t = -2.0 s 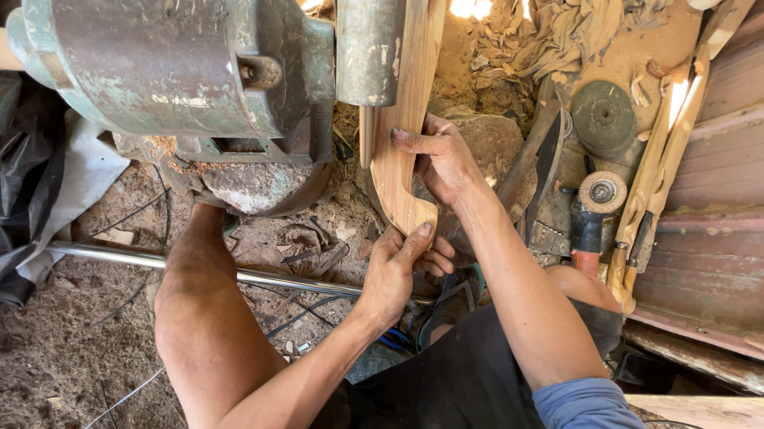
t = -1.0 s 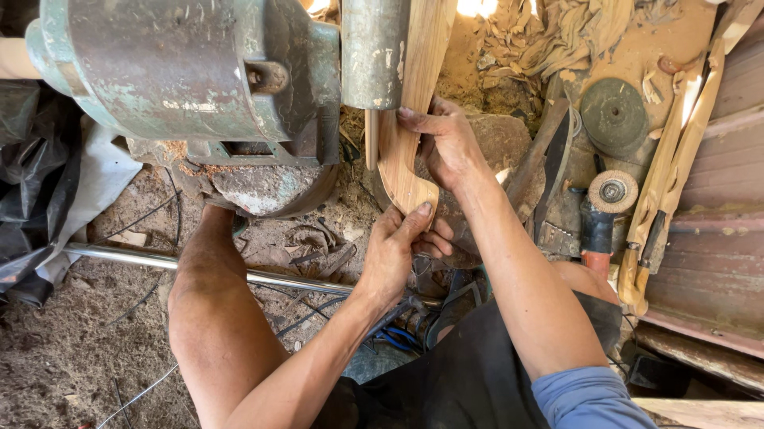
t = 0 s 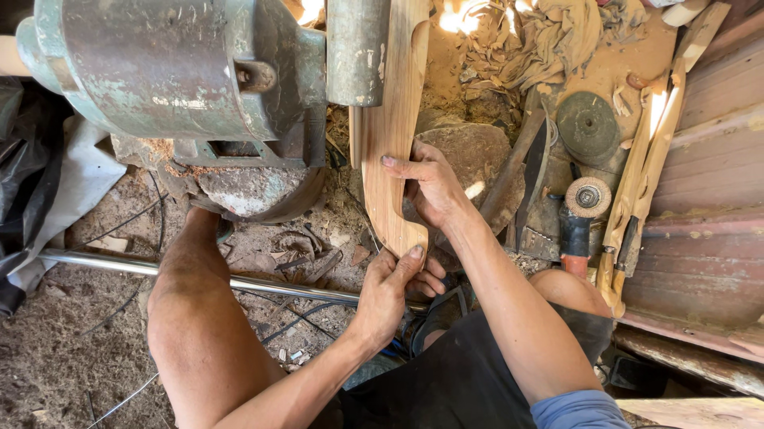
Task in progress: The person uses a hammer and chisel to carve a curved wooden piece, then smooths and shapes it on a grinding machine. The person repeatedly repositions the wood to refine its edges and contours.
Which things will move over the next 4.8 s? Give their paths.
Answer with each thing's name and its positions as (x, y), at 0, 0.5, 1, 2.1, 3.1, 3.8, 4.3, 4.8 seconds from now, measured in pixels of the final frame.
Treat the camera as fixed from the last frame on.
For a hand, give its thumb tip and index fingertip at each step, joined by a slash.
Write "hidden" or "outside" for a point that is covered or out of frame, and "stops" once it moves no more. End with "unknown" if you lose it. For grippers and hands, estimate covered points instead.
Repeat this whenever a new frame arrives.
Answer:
curved wooden piece: (393, 129) (391, 126) (394, 107) (394, 132) (395, 109) (400, 97) (403, 90) (399, 96)
left hand: (415, 247)/(429, 256) (413, 243)/(428, 251) (413, 215)/(424, 223) (421, 253)/(435, 263) (411, 217)/(421, 226) (408, 197)/(415, 210) (405, 188)/(410, 203) (404, 195)/(409, 209)
right hand: (388, 160)/(383, 149) (388, 155)/(384, 146) (389, 130)/(386, 117) (394, 160)/(389, 149) (390, 123)/(386, 111) (396, 106)/(394, 93) (399, 98)/(396, 86) (394, 108)/(393, 95)

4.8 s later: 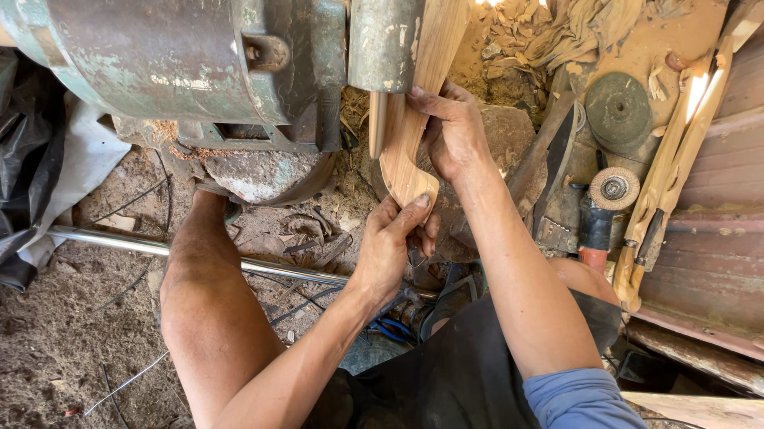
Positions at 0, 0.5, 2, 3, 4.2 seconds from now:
curved wooden piece: (423, 81) (425, 76) (425, 86) (431, 74) (437, 71)
left hand: (424, 192)/(428, 207) (419, 185)/(424, 199) (438, 202)/(465, 232) (431, 183)/(455, 211) (428, 174)/(451, 200)
right hand: (416, 93)/(415, 78) (419, 84)/(417, 68) (416, 97)/(412, 85) (437, 73)/(435, 60) (441, 73)/(440, 63)

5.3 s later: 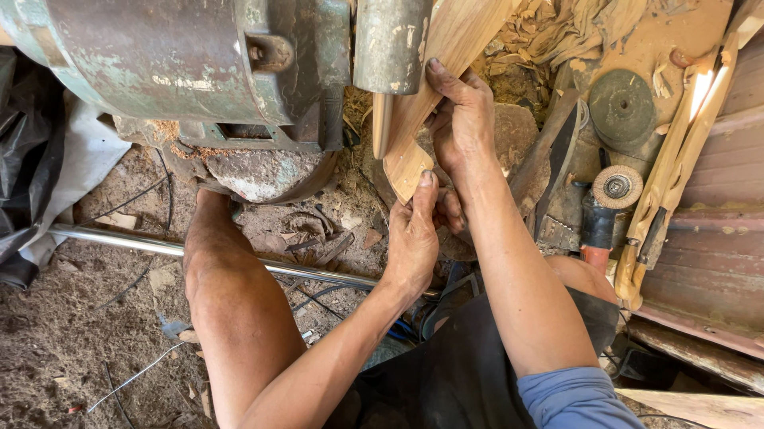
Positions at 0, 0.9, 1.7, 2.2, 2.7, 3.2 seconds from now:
left hand: (425, 174)/(448, 198) (423, 156)/(441, 189) (422, 160)/(443, 189) (421, 163)/(446, 194) (427, 178)/(453, 210) (423, 173)/(455, 206)
right hand: (438, 68)/(435, 59) (464, 59)/(467, 57) (457, 60)/(459, 59) (454, 61)/(457, 57) (439, 75)/(437, 63) (440, 68)/(441, 59)

